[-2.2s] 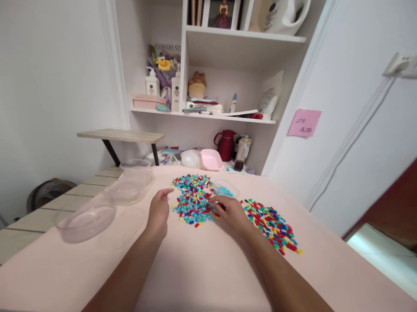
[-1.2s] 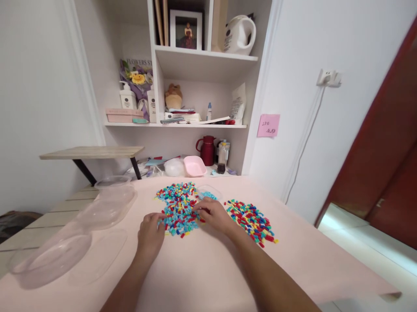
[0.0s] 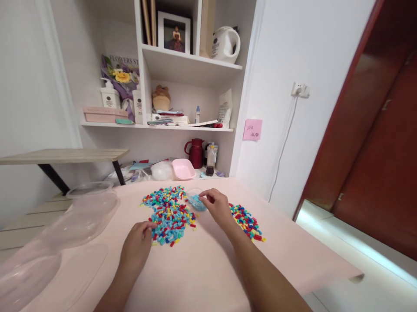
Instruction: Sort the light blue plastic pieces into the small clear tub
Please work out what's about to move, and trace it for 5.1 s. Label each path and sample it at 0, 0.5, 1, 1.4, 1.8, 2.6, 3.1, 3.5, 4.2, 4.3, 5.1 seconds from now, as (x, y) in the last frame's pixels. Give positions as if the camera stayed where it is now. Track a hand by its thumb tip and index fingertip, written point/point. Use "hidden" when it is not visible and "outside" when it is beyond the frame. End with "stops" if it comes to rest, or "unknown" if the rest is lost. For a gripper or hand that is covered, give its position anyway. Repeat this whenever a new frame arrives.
right hand: (200, 200)/(198, 200) (206, 194)/(202, 194) (190, 224)/(183, 224) (192, 228)/(185, 230) (191, 232)/(183, 229) (209, 193)/(206, 187) (188, 236)/(184, 231) (186, 236)/(184, 237) (206, 194)/(205, 189) (205, 195)/(202, 190) (193, 227)/(187, 228)

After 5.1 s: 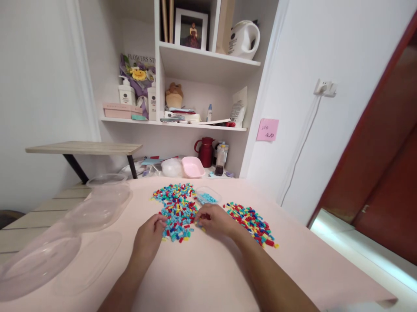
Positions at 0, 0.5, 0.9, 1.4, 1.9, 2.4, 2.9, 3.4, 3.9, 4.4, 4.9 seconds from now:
light blue plastic piece: hidden (190, 227) (207, 198) hidden hidden hidden hidden hidden hidden hidden hidden
right hand: (201, 224)/(195, 224) (196, 229)/(189, 229) (208, 200)/(204, 199) (205, 204)/(200, 203) (197, 227)/(192, 228) (193, 231)/(183, 230) (194, 229)/(185, 230) (198, 218)/(193, 218) (217, 193)/(214, 188) (195, 221)/(187, 218) (194, 223)/(187, 221)

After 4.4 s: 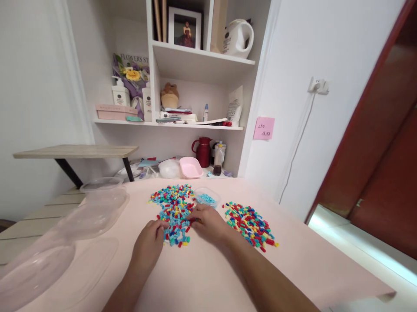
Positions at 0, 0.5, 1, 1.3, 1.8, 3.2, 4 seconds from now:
right hand: (194, 224)/(186, 221) (194, 225)/(186, 223) (198, 227)/(192, 229) (201, 230)/(194, 229) (200, 232)/(195, 231) (194, 222)/(191, 224) (201, 206)/(196, 207)

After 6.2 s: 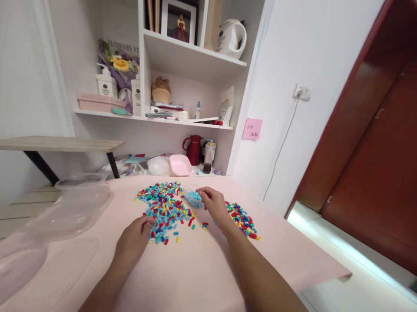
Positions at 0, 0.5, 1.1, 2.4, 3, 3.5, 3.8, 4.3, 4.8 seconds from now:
light blue plastic piece: hidden hidden (183, 221) (190, 202) hidden hidden hidden hidden hidden
right hand: (200, 193)/(196, 192) (193, 218)/(191, 219) (185, 225)/(184, 221) (193, 204)/(190, 204) (189, 206)/(185, 207) (186, 227)/(181, 229) (196, 206)/(188, 207) (182, 222)/(176, 225) (176, 228)/(172, 230)

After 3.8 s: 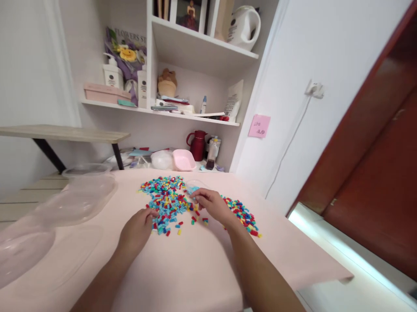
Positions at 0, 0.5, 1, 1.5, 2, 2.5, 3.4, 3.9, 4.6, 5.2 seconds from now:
light blue plastic piece: hidden hidden (175, 219) (189, 196) hidden hidden hidden hidden hidden hidden
right hand: (199, 200)/(190, 200) (184, 215)/(178, 217) (178, 220)/(174, 222) (190, 201)/(188, 199) (203, 188)/(200, 183) (178, 219)/(173, 216) (189, 211)/(184, 212) (196, 221)/(189, 221) (198, 217)/(192, 214) (198, 221)/(191, 217)

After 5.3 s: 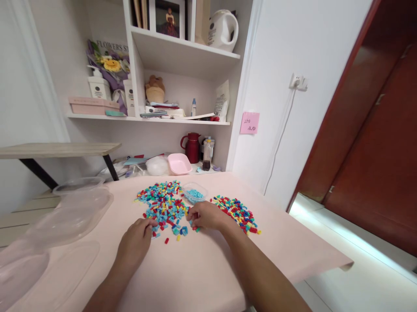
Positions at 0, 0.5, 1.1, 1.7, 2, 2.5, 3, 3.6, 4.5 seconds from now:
light blue plastic piece: hidden hidden hidden (188, 213) (196, 192) hidden hidden hidden hidden
right hand: (195, 226)/(189, 222) (194, 227)/(190, 223) (196, 226)/(193, 225) (195, 225)/(193, 223) (198, 194)/(195, 196) (204, 189)/(202, 192) (201, 208)/(195, 207) (201, 213)/(197, 212) (199, 194)/(199, 197)

